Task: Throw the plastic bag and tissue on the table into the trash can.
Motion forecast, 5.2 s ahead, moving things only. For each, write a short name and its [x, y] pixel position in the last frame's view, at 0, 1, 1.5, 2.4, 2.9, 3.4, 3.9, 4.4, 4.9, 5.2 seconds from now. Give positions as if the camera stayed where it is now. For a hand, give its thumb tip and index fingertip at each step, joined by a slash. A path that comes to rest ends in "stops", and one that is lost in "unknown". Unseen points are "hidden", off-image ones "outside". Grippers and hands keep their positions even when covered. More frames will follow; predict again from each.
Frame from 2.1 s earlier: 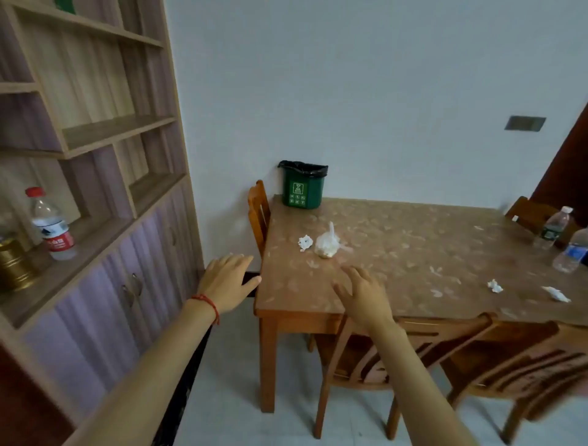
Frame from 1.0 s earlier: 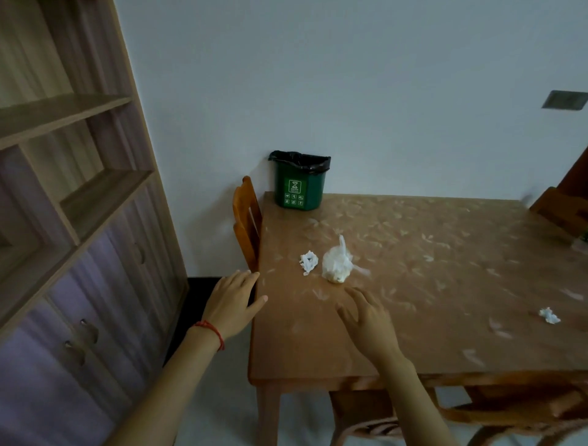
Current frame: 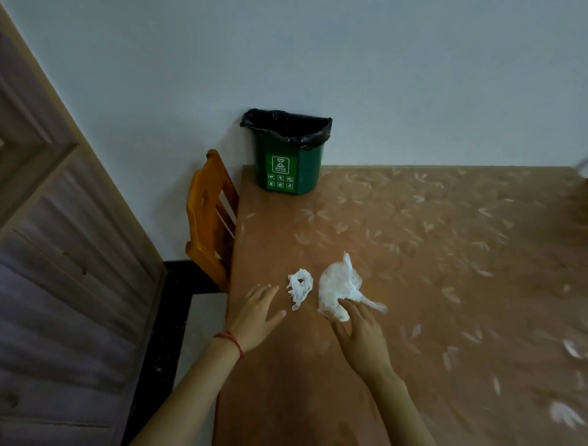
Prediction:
white plastic bag with food scraps: [339, 287] [339, 287] [339, 287] [332, 284] [320, 285] [282, 296] [170, 334] [110, 318] [138, 230] [154, 187]
crumpled white tissue: [300, 287] [308, 285] [302, 285] [279, 289] [268, 290] [222, 310] [93, 343] [40, 324] [90, 241] [114, 197]
left hand: [285, 305]/[276, 279] [311, 301]/[309, 274] [304, 285]/[296, 294] [284, 288]/[286, 283] [271, 284]/[272, 280] [224, 305]/[222, 297] [103, 335]/[90, 335] [53, 317]/[31, 317] [89, 236]/[89, 227] [114, 192]/[114, 186]
right hand: [329, 314]/[338, 299] [336, 309]/[342, 296] [336, 301]/[342, 292] [320, 300]/[336, 279] [318, 284]/[318, 287] [276, 291]/[278, 296] [163, 334]/[163, 335] [97, 314]/[105, 314] [131, 224]/[134, 223] [143, 178]/[153, 181]

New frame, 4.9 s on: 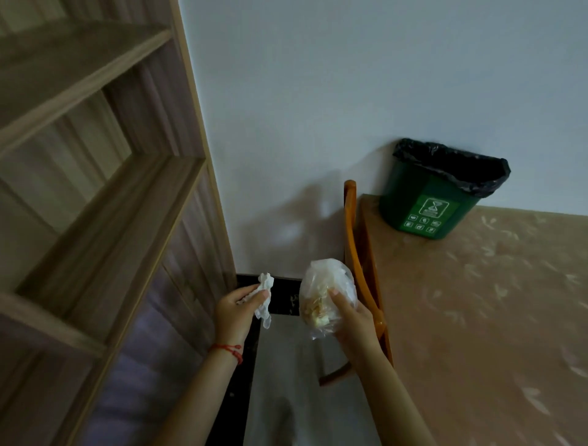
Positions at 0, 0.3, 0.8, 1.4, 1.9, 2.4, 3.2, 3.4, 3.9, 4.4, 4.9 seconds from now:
white plastic bag with food scraps: [326, 295] [332, 235] [350, 198] [431, 208] [456, 177] [479, 140] hidden hidden hidden hidden hidden
crumpled white tissue: [265, 298] [278, 239] [308, 191] [387, 190] [398, 180] [402, 173] [396, 171] [393, 172] [418, 145] [442, 149] hidden
left hand: [264, 292]/[265, 281] [280, 234]/[280, 227] [308, 187]/[307, 183] [390, 183]/[389, 181] [403, 174]/[402, 173] [405, 170]/[408, 165] [399, 165]/[400, 163] [397, 166]/[397, 164] [423, 141]/[422, 141] [447, 125]/[440, 128] [405, 170]/[403, 168]
right hand: [328, 292]/[330, 290] [331, 229]/[335, 230] [352, 192]/[352, 200] [435, 200]/[430, 212] [463, 171]/[454, 180] [487, 130]/[482, 139] [433, 168]/[448, 165] [410, 184]/[421, 184] [402, 204]/[412, 204] [409, 205]/[417, 201] [410, 211]/[420, 209]

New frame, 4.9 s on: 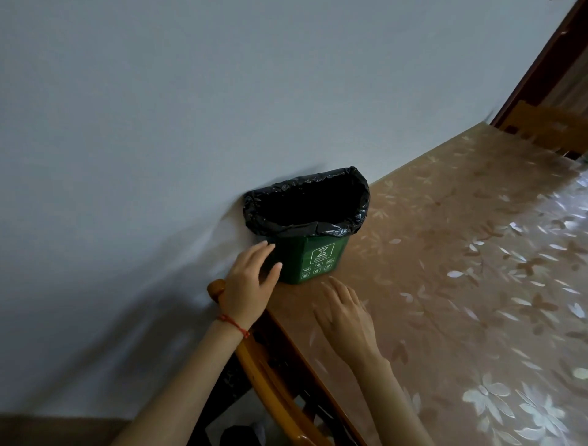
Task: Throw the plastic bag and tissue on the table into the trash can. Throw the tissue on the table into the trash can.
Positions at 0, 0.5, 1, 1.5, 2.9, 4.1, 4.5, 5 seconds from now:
left hand: [280, 261]/[273, 247] [313, 306]/[299, 294] [355, 341]/[352, 320] outside/[446, 432] unknown
right hand: [314, 303]/[319, 284] [345, 339]/[355, 314] [396, 390]/[420, 378] outside unknown

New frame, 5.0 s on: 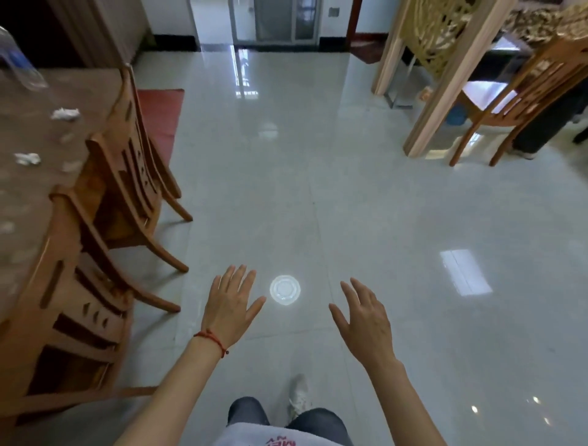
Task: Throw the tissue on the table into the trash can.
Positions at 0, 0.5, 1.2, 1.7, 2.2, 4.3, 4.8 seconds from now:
small crumpled white tissue: [28, 159] [28, 159] [28, 159] [28, 159] [28, 159] [41, 151] [40, 149]
left hand: [262, 286]/[246, 288] [267, 209]/[251, 217] [230, 119]/[220, 132] [206, 92]/[191, 101] [142, 90]/[130, 110] [39, 142]/[35, 146] unknown
right hand: [333, 304]/[343, 290] [320, 215]/[327, 215] [273, 115]/[280, 117] [235, 74]/[240, 81] [170, 78]/[166, 81] [59, 101]/[57, 104] [64, 112]/[61, 115]

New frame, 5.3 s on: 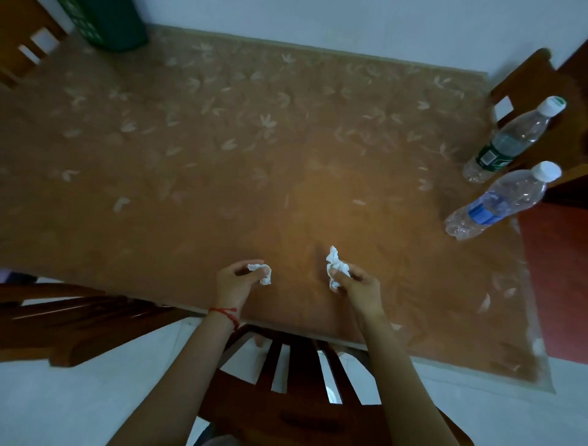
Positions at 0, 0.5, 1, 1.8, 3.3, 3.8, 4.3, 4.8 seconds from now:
small crumpled white tissue: [262, 271] [185, 296] outside outside outside outside outside outside
crumpled white tissue: [335, 268] [248, 275] [45, 404] outside outside outside outside outside
left hand: [268, 269]/[263, 261] [182, 296]/[179, 290] outside outside outside outside outside outside
right hand: [329, 270]/[327, 269] [244, 277]/[240, 274] [42, 408]/[38, 415] outside outside outside outside outside

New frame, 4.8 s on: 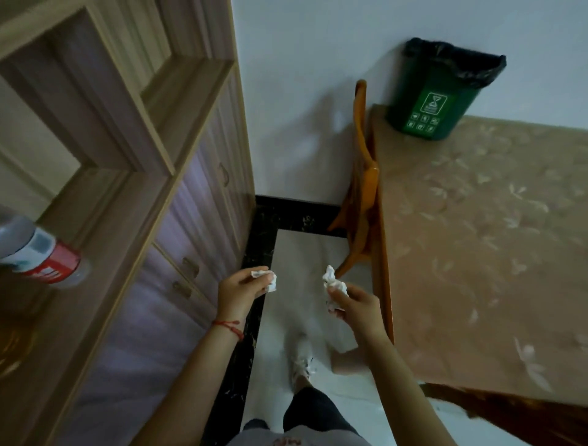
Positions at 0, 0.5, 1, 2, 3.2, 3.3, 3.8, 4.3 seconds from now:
small crumpled white tissue: [267, 280] [288, 184] [289, 115] [358, 70] [401, 63] [402, 60] [429, 36] [440, 52]
crumpled white tissue: [334, 284] [343, 183] [330, 122] [388, 81] [463, 44] [458, 49] [439, 53] [439, 53]
left hand: [270, 276]/[270, 270] [290, 181]/[288, 176] [291, 111]/[290, 109] [360, 69]/[362, 64] [405, 61]/[407, 60] [405, 58]/[408, 58] [433, 33]/[435, 31] [445, 47]/[443, 50]
right hand: [329, 287]/[327, 288] [341, 174]/[337, 176] [327, 109]/[323, 114] [387, 70]/[386, 67] [461, 34]/[460, 35] [461, 36]/[466, 44] [437, 63]/[445, 63] [413, 87]/[421, 95]

